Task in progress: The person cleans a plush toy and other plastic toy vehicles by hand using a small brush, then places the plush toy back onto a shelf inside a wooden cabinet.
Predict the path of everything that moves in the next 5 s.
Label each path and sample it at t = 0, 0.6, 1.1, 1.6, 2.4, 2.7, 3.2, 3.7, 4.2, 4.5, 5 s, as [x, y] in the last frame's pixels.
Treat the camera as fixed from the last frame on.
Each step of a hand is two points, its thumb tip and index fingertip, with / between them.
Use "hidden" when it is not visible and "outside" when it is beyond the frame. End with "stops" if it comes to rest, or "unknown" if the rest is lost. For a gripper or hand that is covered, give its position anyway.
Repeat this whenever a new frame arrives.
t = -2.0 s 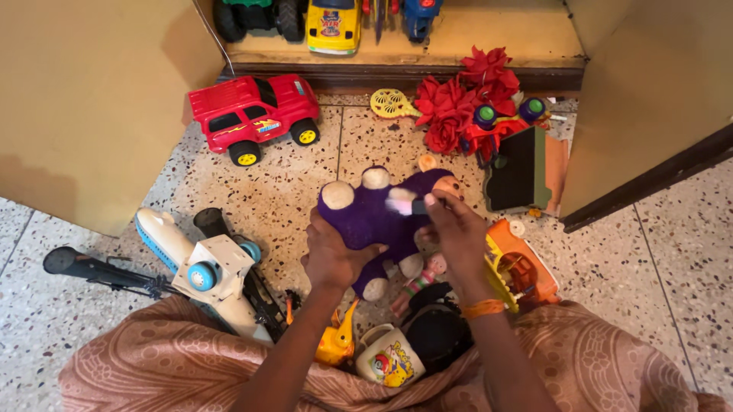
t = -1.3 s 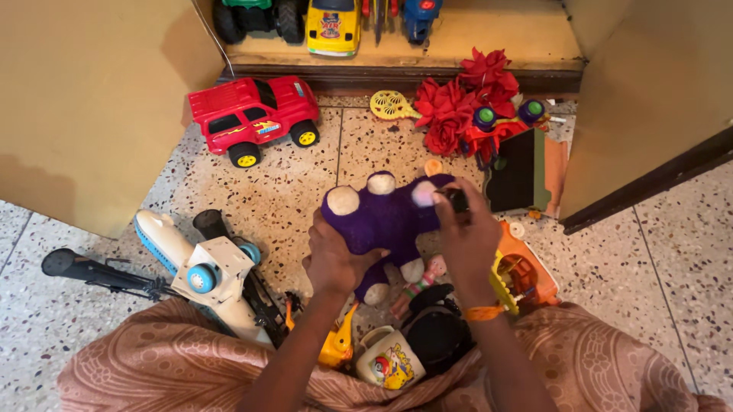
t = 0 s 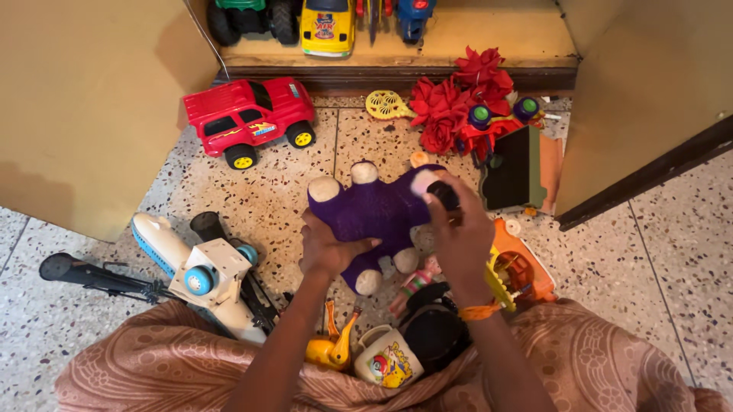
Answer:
purple plush monkey: [373, 217] [369, 212] [366, 209] [366, 207] [365, 203] [365, 204] [364, 203] [360, 203] [362, 202] [362, 202] [366, 213]
small brush with black handle and pink-white bristles: [436, 190] [416, 212] [411, 211] [409, 216] [422, 202] [428, 200] [437, 191] [438, 193] [435, 192] [419, 227] [407, 208]
left hand: [374, 245]/[315, 213] [373, 239]/[315, 215] [371, 236]/[308, 211] [370, 233]/[306, 214] [368, 226]/[297, 216] [367, 229]/[302, 214] [364, 227]/[299, 217] [363, 226]/[305, 215] [363, 226]/[309, 215] [363, 227]/[312, 214] [378, 241]/[324, 237]
right hand: [429, 198]/[443, 178] [411, 213]/[422, 198] [418, 205]/[419, 195] [421, 207]/[420, 193] [415, 213]/[422, 191] [439, 199]/[445, 182] [433, 202]/[445, 184] [439, 202]/[452, 185] [444, 198]/[451, 185] [436, 199]/[424, 196] [405, 214]/[415, 195]

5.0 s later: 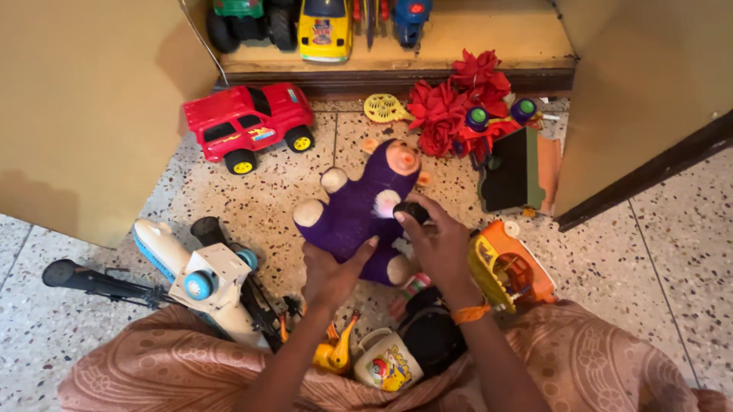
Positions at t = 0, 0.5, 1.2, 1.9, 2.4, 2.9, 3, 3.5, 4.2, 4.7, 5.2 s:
purple plush monkey: [362, 215] [377, 222] [378, 236] [339, 209] [340, 213] [347, 197] [348, 198] [340, 196] [335, 195] [337, 197] [342, 203]
small brush with black handle and pink-white bristles: [401, 209] [417, 202] [393, 231] [386, 226] [383, 220] [376, 224] [379, 238] [368, 221] [374, 207] [374, 237] [368, 255]
left hand: [374, 243]/[321, 239] [345, 198]/[313, 191] [356, 229]/[351, 213] [344, 219]/[320, 220] [337, 215]/[326, 210] [352, 211]/[320, 160] [349, 211]/[320, 167] [340, 207]/[311, 166] [335, 208]/[308, 169] [329, 209]/[306, 163] [327, 212]/[322, 172]
right hand: [399, 215]/[409, 196] [420, 209]/[428, 189] [408, 213]/[406, 203] [394, 236]/[396, 216] [395, 233]/[395, 212] [388, 235]/[387, 218] [382, 244]/[382, 230] [378, 235]/[377, 218] [387, 222]/[386, 201] [380, 243]/[381, 229] [370, 260]/[369, 247]

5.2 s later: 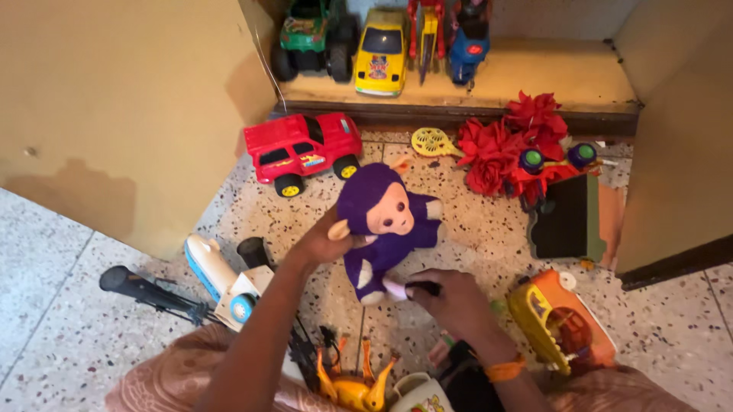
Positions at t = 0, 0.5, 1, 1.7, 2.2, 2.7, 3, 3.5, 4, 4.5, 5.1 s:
purple plush monkey: [385, 232] [384, 232] [384, 234] [400, 231] [400, 225] [397, 222] [398, 224] [400, 221] [400, 226] [402, 232] [404, 235]
small brush with black handle and pink-white bristles: [409, 288] [414, 282] [433, 235] [411, 275] [438, 242] [424, 261] [433, 274] [430, 254] [438, 251] [428, 297] [438, 276]
left hand: [369, 240]/[368, 200] [372, 240]/[372, 207] [372, 241]/[373, 209] [402, 242]/[344, 180] [407, 228]/[384, 207] [405, 227]/[395, 205] [407, 227]/[398, 205] [409, 224]/[400, 202] [410, 228]/[410, 206] [409, 232]/[405, 210] [415, 237]/[397, 202]
right hand: [411, 294]/[410, 280] [416, 294]/[411, 276] [437, 250]/[441, 229] [416, 286]/[413, 268] [445, 251]/[450, 234] [425, 275]/[427, 258] [438, 277]/[438, 265] [430, 268]/[431, 248] [445, 259]/[444, 247] [434, 306]/[431, 300] [433, 290]/[431, 276]

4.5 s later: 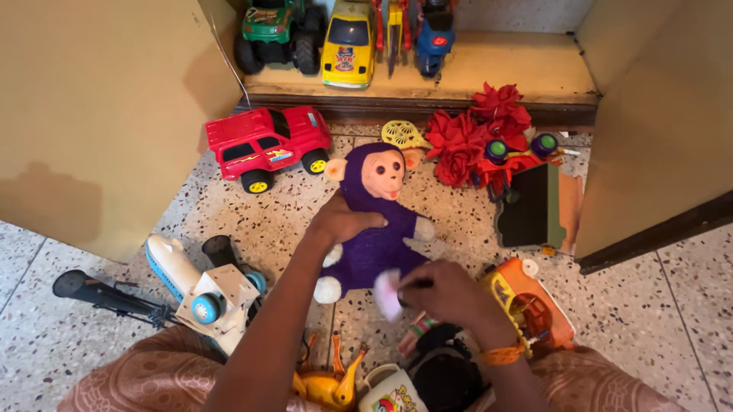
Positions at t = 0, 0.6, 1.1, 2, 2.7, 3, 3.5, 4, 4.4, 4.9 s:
small brush with black handle and pink-white bristles: [402, 288] [411, 267] [408, 243] [378, 270] [396, 281] [376, 280] [395, 256] [418, 268] [365, 304] [383, 265]
left hand: [382, 224]/[379, 202] [389, 228]/[371, 194] [386, 224]/[368, 194] [387, 222]/[355, 196] [388, 213]/[341, 186] [391, 218]/[342, 192] [383, 214]/[337, 190] [379, 210]/[330, 191] stops
right hand: [408, 298]/[405, 292] [406, 281]/[404, 267] [410, 255]/[410, 241] [375, 284]/[375, 264] [400, 287]/[398, 271] [380, 287]/[382, 273] [388, 269]/[395, 254] [417, 272]/[423, 254] [362, 317]/[357, 297] [371, 286]/[377, 263]

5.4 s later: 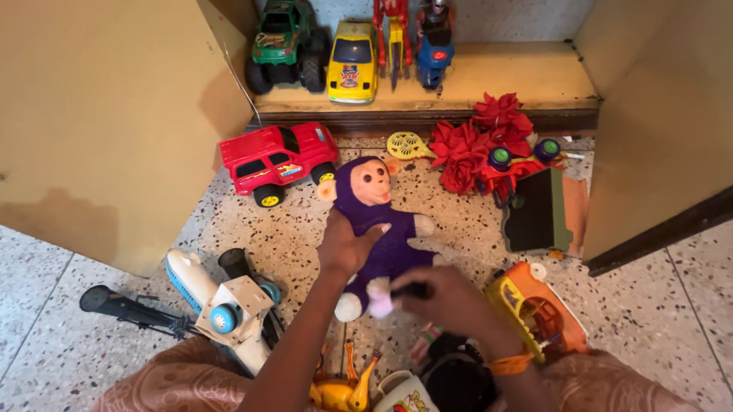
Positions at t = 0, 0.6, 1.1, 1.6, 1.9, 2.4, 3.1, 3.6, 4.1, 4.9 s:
purple plush monkey: [376, 235] [379, 241] [369, 241] [373, 239] [375, 239] [368, 233] [378, 236] [374, 238] [372, 236] [361, 231]
small brush with black handle and pink-white bristles: [396, 293] [381, 289] [381, 285] [397, 298] [383, 263] [392, 263] [422, 236] [422, 256] [420, 281] [408, 251]
left hand: [385, 229]/[340, 212] [391, 236]/[344, 222] [375, 233]/[362, 221] [380, 227]/[369, 199] [389, 230]/[375, 197] [379, 222]/[368, 194] [382, 258]/[380, 226] [375, 261]/[373, 235] [372, 257]/[364, 225] [367, 251]/[363, 231]
right hand: [399, 307]/[391, 291] [384, 306]/[382, 291] [388, 300]/[382, 277] [401, 307]/[399, 295] [387, 275]/[392, 256] [397, 273]/[401, 253] [422, 247]/[431, 231] [424, 261]/[426, 250] [424, 286]/[422, 278] [412, 260]/[414, 245]

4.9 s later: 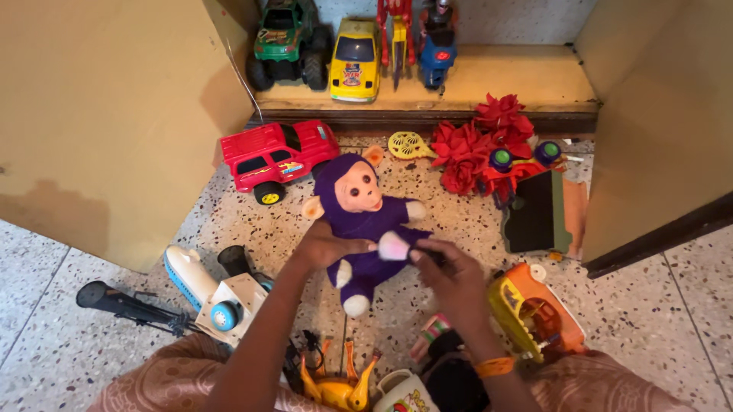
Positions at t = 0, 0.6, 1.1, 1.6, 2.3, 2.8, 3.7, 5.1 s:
purple plush monkey: [363, 230] [374, 229] [366, 221] [358, 220] [404, 221] [404, 235] [382, 248] [371, 251]
small brush with black handle and pink-white bristles: [410, 251] [392, 268] [394, 289] [402, 260] [444, 239] [449, 243] [426, 238] [442, 253]
left hand: [369, 250]/[365, 230] [380, 246]/[370, 233] [373, 239]/[347, 231] [367, 223]/[327, 220] [406, 250]/[366, 199] [409, 260]/[376, 200] [407, 268]/[338, 223] [387, 264]/[327, 231]
right hand: [414, 259]/[416, 245] [398, 278]/[400, 264] [397, 289]/[393, 282] [412, 265]/[409, 250] [461, 236]/[459, 231] [459, 240]/[459, 232] [439, 241]/[436, 228] [443, 256]/[443, 241]

